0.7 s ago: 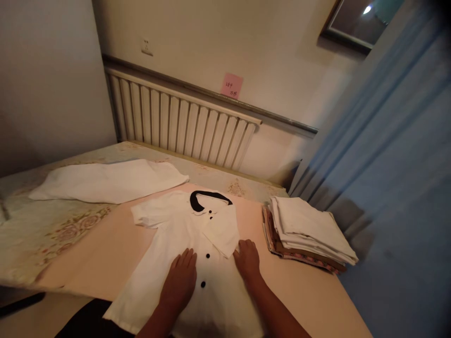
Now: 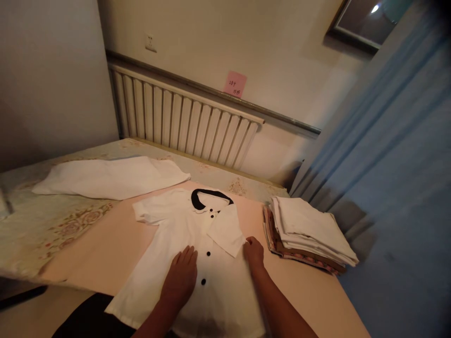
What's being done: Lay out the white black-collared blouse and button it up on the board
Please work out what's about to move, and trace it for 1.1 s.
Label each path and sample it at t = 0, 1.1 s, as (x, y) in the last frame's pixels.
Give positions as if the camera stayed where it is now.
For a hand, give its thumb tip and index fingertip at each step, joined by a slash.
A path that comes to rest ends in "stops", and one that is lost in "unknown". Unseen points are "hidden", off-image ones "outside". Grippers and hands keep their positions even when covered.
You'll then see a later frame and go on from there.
white black-collared blouse: (195, 256) (200, 248)
left hand: (192, 265)/(198, 253) (224, 247)/(226, 248)

